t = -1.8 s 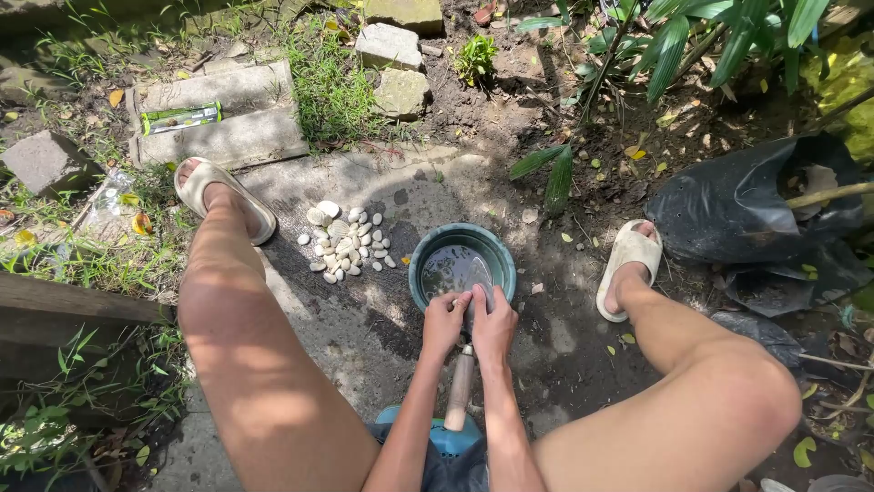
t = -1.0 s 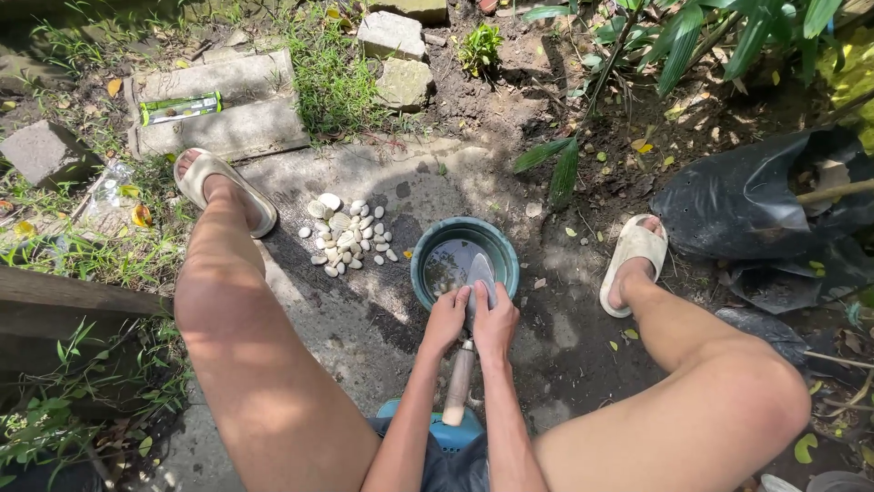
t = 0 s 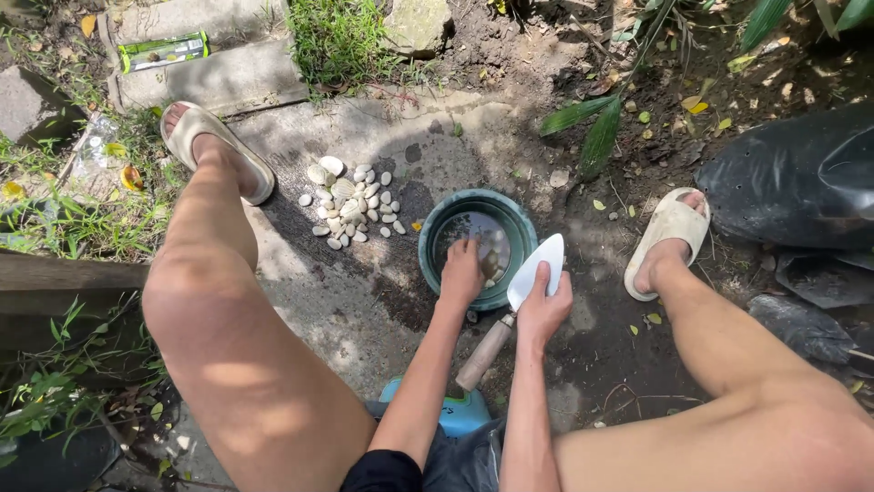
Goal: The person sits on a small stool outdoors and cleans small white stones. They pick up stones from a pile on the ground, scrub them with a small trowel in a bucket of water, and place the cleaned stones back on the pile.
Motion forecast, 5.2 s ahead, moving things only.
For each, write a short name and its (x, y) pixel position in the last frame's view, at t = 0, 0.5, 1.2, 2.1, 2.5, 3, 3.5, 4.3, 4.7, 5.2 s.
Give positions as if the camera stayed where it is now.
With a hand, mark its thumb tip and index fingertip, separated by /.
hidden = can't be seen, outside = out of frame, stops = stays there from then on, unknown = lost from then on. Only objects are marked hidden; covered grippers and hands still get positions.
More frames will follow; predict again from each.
small metal trowel with wooden handle: (512, 312) (505, 309) (497, 314) (471, 338) stops
small white stone: hidden hidden (460, 258) (456, 285) (456, 287) (457, 289) (457, 288) hidden hidden hidden
left hand: (477, 261)/(477, 242) (464, 274)/(464, 260) (456, 251)/(472, 252) (458, 279)/(464, 273) (460, 277)/(467, 277) (461, 278)/(475, 283) (463, 276)/(472, 288) stops
right hand: (548, 265)/(542, 282) (537, 261)/(530, 281) (522, 263)/(519, 276) (468, 281)/(479, 284) (475, 280)/(484, 282) (473, 283)/(480, 293) (478, 281)/(483, 296) (473, 281)/(479, 296) (476, 280)/(481, 292) (479, 280)/(485, 292)

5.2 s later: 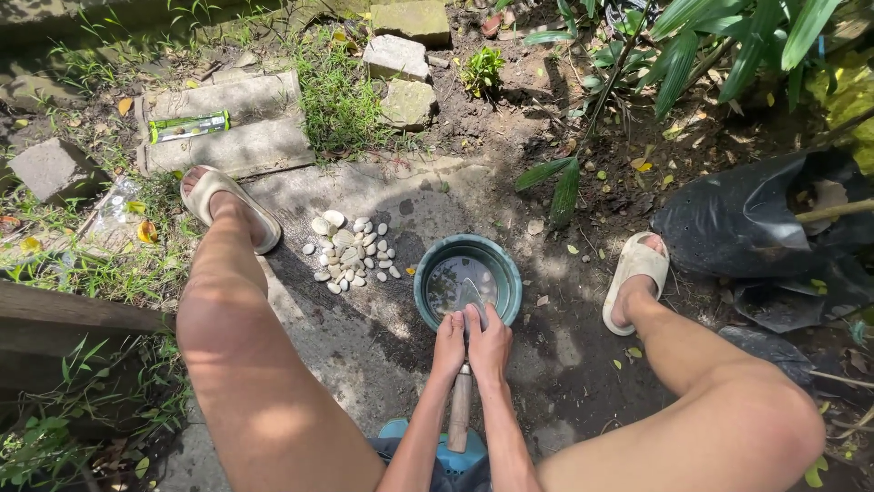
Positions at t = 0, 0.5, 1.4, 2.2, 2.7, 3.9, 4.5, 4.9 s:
small metal trowel with wooden handle: (464, 362) (466, 359) (466, 359) (465, 355) (466, 356) (481, 343) (483, 341) (487, 338)
left hand: (456, 307)/(466, 324) (462, 305)/(475, 320) (449, 304)/(452, 315) (461, 296)/(470, 308) (467, 296)/(479, 311) (453, 298)/(446, 287) (460, 273)/(447, 268) (461, 279)/(449, 286)
right hand: (470, 305)/(476, 317) (472, 304)/(477, 319) (474, 304)/(480, 319) (470, 296)/(475, 315) (474, 299)/(479, 314) (503, 295)/(500, 313) stops

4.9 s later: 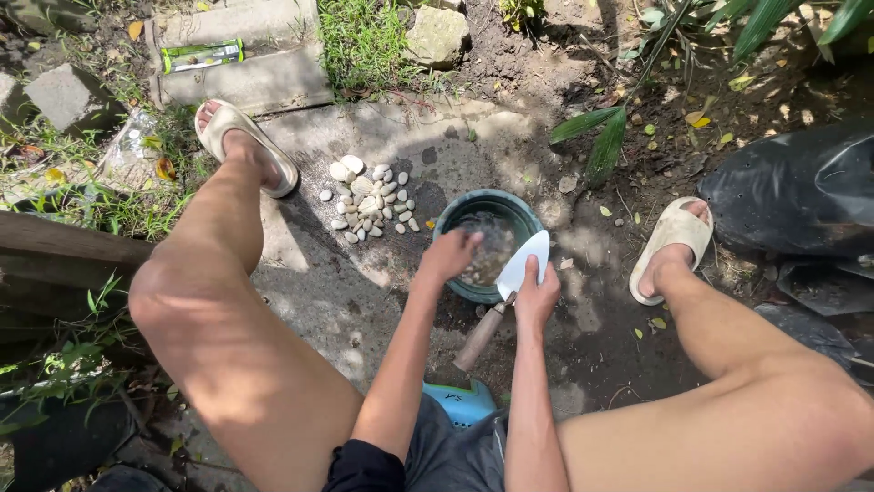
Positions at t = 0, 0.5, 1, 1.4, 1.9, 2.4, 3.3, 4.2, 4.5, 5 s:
small metal trowel with wooden handle: (507, 298) (478, 286) (498, 314) (505, 319) (503, 295) (488, 259) (479, 267) (486, 263) (486, 262) (496, 259)
left hand: (484, 236)/(471, 242) (482, 282)/(481, 276) (502, 300)/(497, 290) (503, 301)/(509, 296) (507, 283)/(510, 277) (486, 252)/(484, 246) (479, 261)/(482, 254) (483, 259)/(487, 253) (482, 259)/(486, 254) (494, 254)/(487, 249)
right hand: (531, 256)/(529, 270) (582, 243)/(579, 228) (503, 280)/(502, 267) (497, 286)/(498, 285) (528, 271)/(539, 263) (528, 367)/(527, 373) (530, 400)/(511, 398) (549, 403)/(529, 390) (551, 401)/(523, 369) (548, 279)/(554, 262)

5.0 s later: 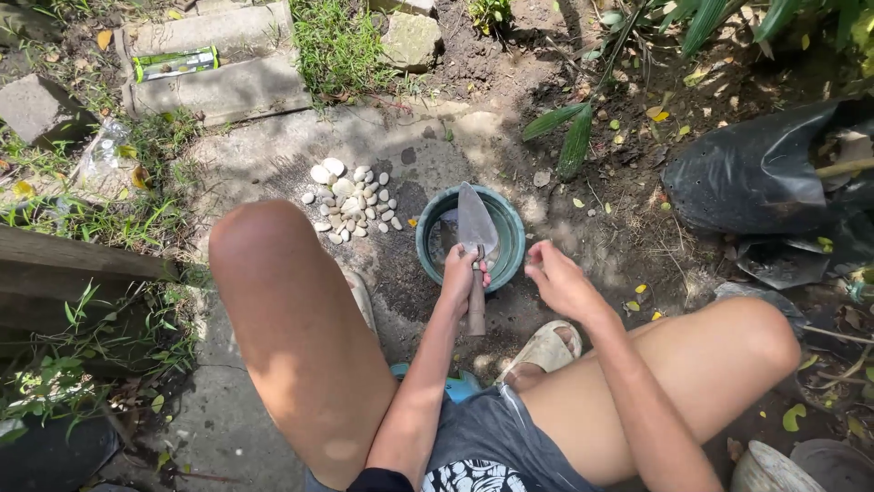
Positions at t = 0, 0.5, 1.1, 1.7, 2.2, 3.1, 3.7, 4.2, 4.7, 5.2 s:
small metal trowel with wooden handle: (477, 256) (520, 252) (526, 245) (512, 268) (483, 278) (479, 282) stops
left hand: (475, 251)/(468, 247) (505, 250)/(514, 258) (452, 264)/(449, 252) (457, 232)/(470, 236) (470, 231)/(487, 243) (463, 229)/(471, 225) (467, 232)/(473, 230) (465, 232)/(473, 234) (455, 226)/(449, 230) (463, 224)/(483, 232)
right hand: (527, 270)/(531, 255) (529, 207)/(543, 200) (530, 196)/(547, 191) (508, 220)/(516, 207) (477, 230)/(486, 219) (469, 233)/(481, 232) (472, 233)/(482, 229) (474, 232)/(484, 234) (462, 236)/(475, 228) (471, 231)/(485, 221)

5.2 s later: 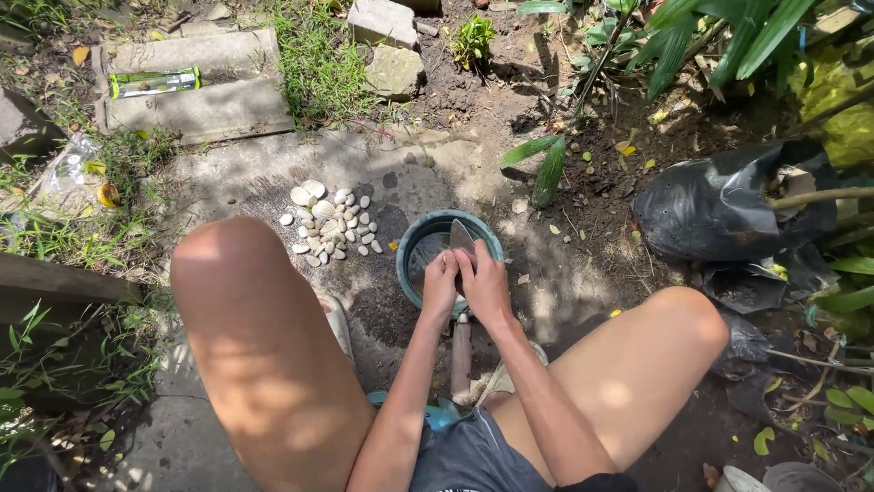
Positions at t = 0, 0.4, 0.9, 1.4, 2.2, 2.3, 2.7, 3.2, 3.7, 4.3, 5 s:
small metal trowel with wooden handle: (462, 306) (463, 306) (463, 309) (465, 310) (481, 291) (480, 288) (480, 282) (486, 279) (498, 274) (501, 282) (501, 282)
left hand: (450, 247)/(470, 255) (454, 247)/(468, 258) (456, 249)/(467, 260) (453, 251)/(465, 259) (458, 255)/(449, 249) (451, 261)/(434, 244) (439, 280)/(439, 260) (418, 225)/(418, 219) (449, 249)/(451, 240) (456, 285)/(452, 270) (441, 274)/(443, 263)
right hand: (459, 253)/(472, 244) (458, 254)/(472, 246) (463, 254)/(473, 248) (463, 254)/(470, 254) (490, 236)/(500, 230) (488, 233)/(501, 227) (486, 225)/(495, 219) (490, 224)/(503, 217) (510, 220)/(526, 213) (511, 226)/(525, 219) (508, 227)/(524, 221)

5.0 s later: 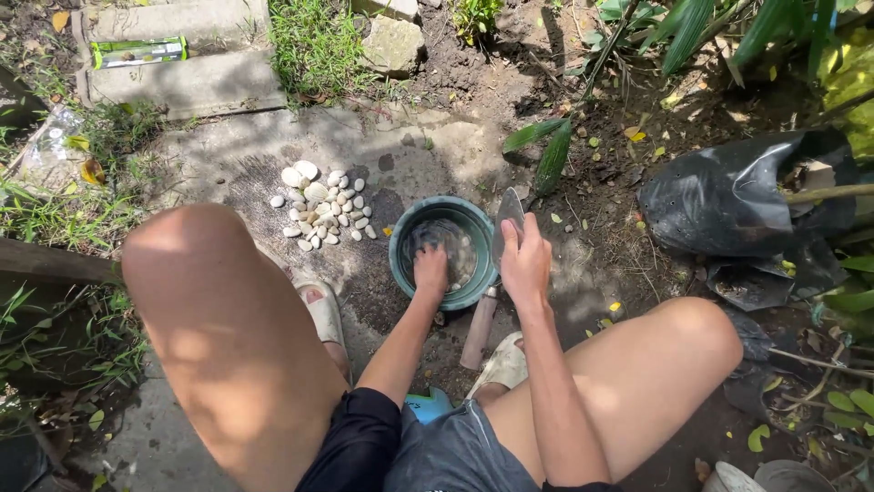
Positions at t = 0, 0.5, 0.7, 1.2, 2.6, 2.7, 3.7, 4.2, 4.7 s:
small metal trowel with wooden handle: (496, 279) (487, 282) (484, 280) (474, 288) stops
left hand: (436, 265)/(438, 253) (468, 205)/(472, 202) (475, 211)/(481, 206) (470, 217)/(477, 212) (482, 216)/(490, 218) (483, 219)/(487, 221) (457, 221)/(461, 214) (465, 219)/(474, 219) (477, 227)/(476, 215)
right hand: (505, 221)/(523, 214) (490, 225)/(504, 215) (484, 223)/(498, 216) (482, 230)/(488, 230) (485, 237)/(492, 238) (486, 237)/(491, 239) (478, 238)/(486, 233) stops

